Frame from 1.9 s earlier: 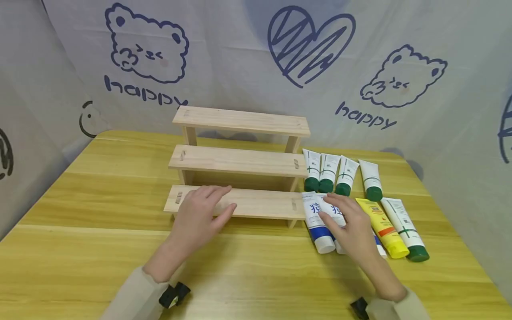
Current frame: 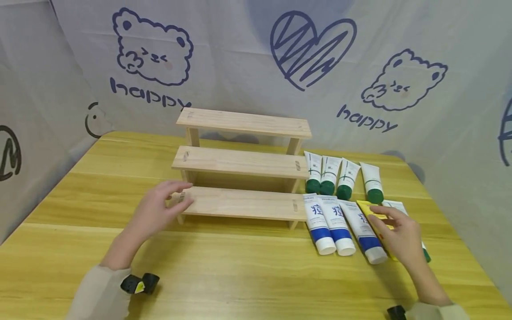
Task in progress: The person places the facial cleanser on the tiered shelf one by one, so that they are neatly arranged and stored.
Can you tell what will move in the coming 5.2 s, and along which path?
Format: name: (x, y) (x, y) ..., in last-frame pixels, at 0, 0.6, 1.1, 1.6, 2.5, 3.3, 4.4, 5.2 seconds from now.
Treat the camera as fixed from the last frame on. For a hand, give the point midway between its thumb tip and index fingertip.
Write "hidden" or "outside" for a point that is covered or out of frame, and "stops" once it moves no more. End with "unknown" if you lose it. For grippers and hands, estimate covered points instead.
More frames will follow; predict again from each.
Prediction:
large white tube with green cap: (398, 210) (398, 210) (398, 210) (398, 210) (407, 233) (406, 233) (422, 222) (413, 202)
left hand: (194, 192) (184, 193) stops
right hand: (361, 210) (379, 211) (387, 212) (396, 212) (393, 221) (390, 220) (403, 206) (403, 193)

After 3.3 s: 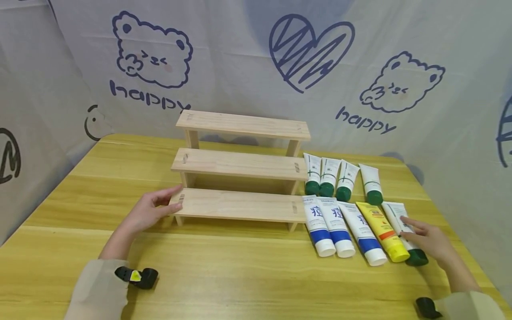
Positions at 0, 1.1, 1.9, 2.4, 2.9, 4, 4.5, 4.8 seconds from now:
large white tube with green cap: (405, 233) (421, 222) (411, 202) (396, 191) (375, 185) (349, 167) (323, 155) (309, 144)
right hand: (390, 221) (402, 207) (402, 194) (389, 186) (372, 179) (347, 161) (322, 148) (312, 140)

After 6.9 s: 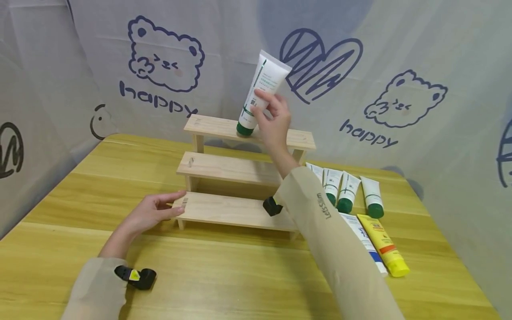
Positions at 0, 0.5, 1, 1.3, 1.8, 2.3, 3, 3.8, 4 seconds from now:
large white tube with green cap: (261, 95) (247, 95) (248, 95) (237, 92) (216, 87) (210, 87) stops
right hand: (252, 102) (244, 106) (249, 115) (239, 115) (221, 113) (217, 115) (232, 125) (253, 139) (259, 144)

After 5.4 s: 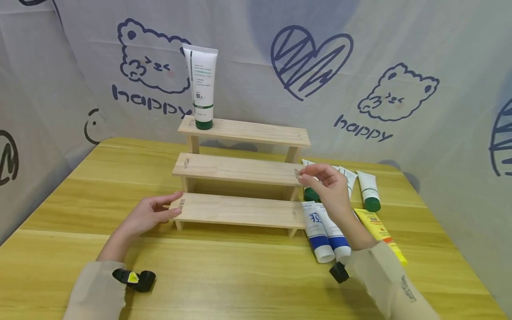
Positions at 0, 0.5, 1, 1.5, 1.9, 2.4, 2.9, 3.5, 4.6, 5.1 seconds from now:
yellow cleanser tube: (382, 235) (382, 235) (382, 235) (382, 235) (382, 235) (382, 235) (380, 237) (382, 241) (382, 222) (376, 209)
right hand: (302, 174) (320, 185) (338, 198) (357, 210) (372, 219) (373, 225) (366, 226) (368, 230) (368, 207) (363, 195)

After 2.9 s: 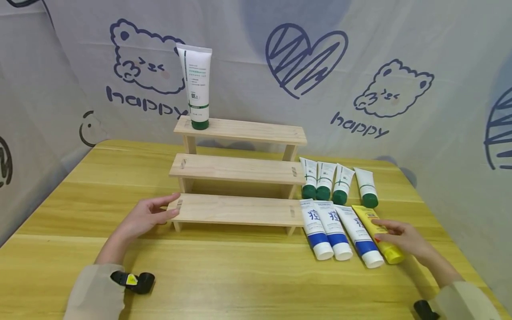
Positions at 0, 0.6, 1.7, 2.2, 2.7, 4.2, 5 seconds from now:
yellow cleanser tube: (378, 234) (379, 237) (379, 219) (373, 205) (364, 191) (329, 155) (305, 131)
right hand: (364, 223) (366, 227) (365, 203) (360, 192) (358, 182) (327, 150) (304, 130)

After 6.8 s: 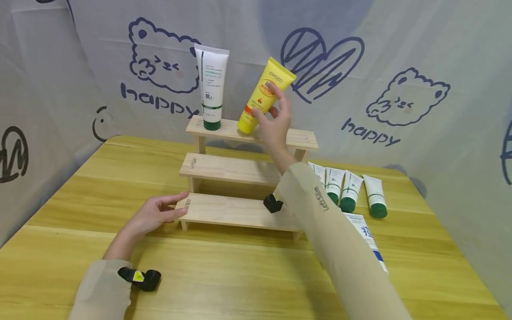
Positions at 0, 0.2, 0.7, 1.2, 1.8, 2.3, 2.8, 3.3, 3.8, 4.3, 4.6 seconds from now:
yellow cleanser tube: (263, 97) (256, 95) (245, 95) stops
right hand: (258, 99) (251, 97) (242, 98) (242, 99) (247, 111) (266, 121) (277, 135) (291, 150) (309, 165) (326, 180) (338, 190)

